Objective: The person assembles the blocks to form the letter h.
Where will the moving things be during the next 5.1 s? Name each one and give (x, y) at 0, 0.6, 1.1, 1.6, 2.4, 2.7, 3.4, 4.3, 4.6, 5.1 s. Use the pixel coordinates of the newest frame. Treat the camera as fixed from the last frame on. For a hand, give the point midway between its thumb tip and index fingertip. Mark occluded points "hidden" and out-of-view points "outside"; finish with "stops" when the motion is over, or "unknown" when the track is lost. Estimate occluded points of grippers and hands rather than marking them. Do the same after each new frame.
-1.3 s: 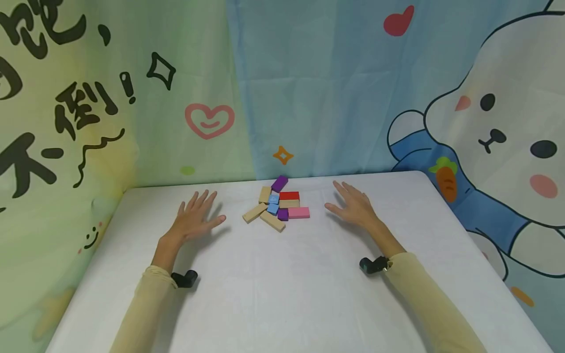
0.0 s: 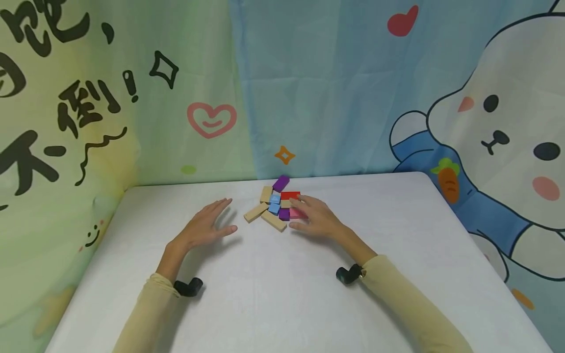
long plain wooden block: (274, 221) (274, 221) (271, 219) (272, 221) (274, 223) (272, 224) (256, 240) (236, 267) (233, 275) (229, 286)
left hand: (242, 213) (250, 216) (253, 219) (251, 220) (247, 224) (246, 229) unknown
right hand: (297, 212) (281, 223) (280, 227) (282, 227) (277, 223) (275, 223) (259, 239) (241, 266) (236, 274) (233, 284)

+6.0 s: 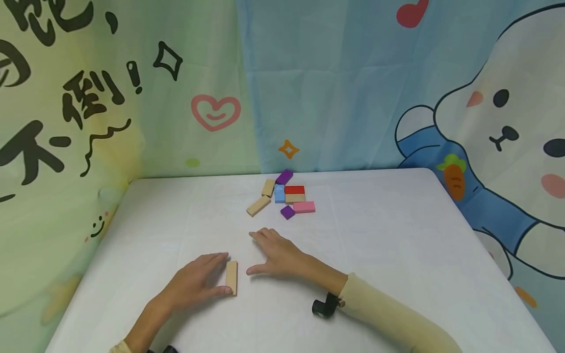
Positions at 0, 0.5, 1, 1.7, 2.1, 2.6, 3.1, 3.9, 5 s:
long plain wooden block: (259, 206) (259, 206) (256, 205) (256, 205) (252, 208) (242, 229) (233, 243) stops
right hand: (256, 250) (265, 207) (263, 208) (264, 205) (258, 208) (249, 230) (242, 245) stops

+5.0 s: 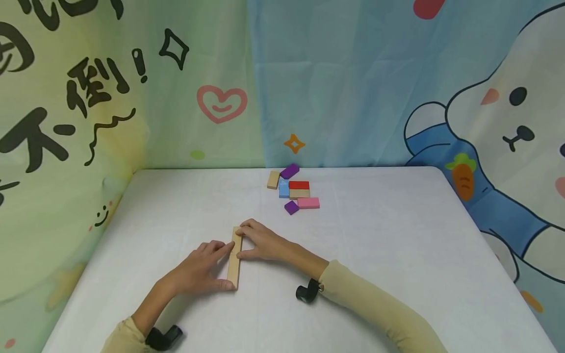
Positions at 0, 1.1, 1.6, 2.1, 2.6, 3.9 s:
right hand: (245, 243) (261, 230) (311, 197) (314, 199) (312, 199) (317, 195)

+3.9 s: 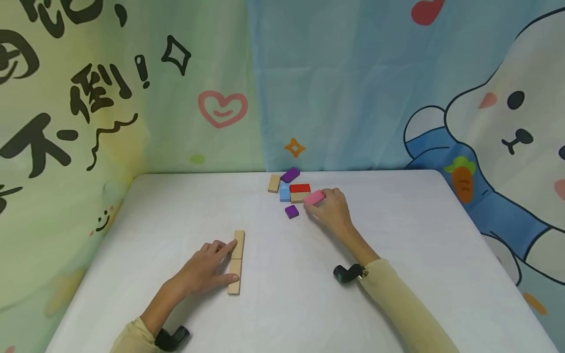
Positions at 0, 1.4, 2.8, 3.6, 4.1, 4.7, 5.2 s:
pink block: (314, 198) (240, 220) stops
right hand: (318, 199) (248, 221) (250, 223) (249, 223) (250, 224) (257, 213) (292, 189)

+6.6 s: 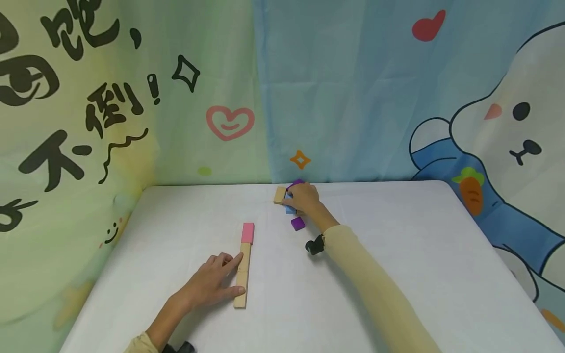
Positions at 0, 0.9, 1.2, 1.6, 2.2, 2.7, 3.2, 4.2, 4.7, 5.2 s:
small blue square block: (289, 196) (274, 201) (259, 207) (252, 212) (250, 216) stops
right hand: (293, 200) (278, 200) (266, 206) (261, 211) (260, 216) (260, 217) (260, 218) (256, 218) (285, 211) (301, 228)

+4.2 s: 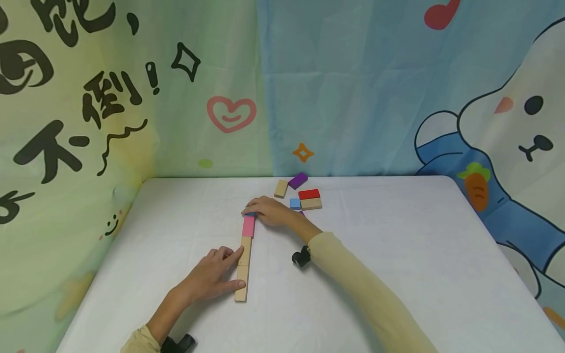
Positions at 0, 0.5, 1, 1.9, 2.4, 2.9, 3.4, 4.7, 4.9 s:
small purple square block: (301, 213) (299, 218) (297, 223) (282, 213) (250, 199) stops
right hand: (257, 212) (287, 206) (303, 223) (289, 214) (257, 198) (258, 203) (258, 204) (307, 213) (311, 216)

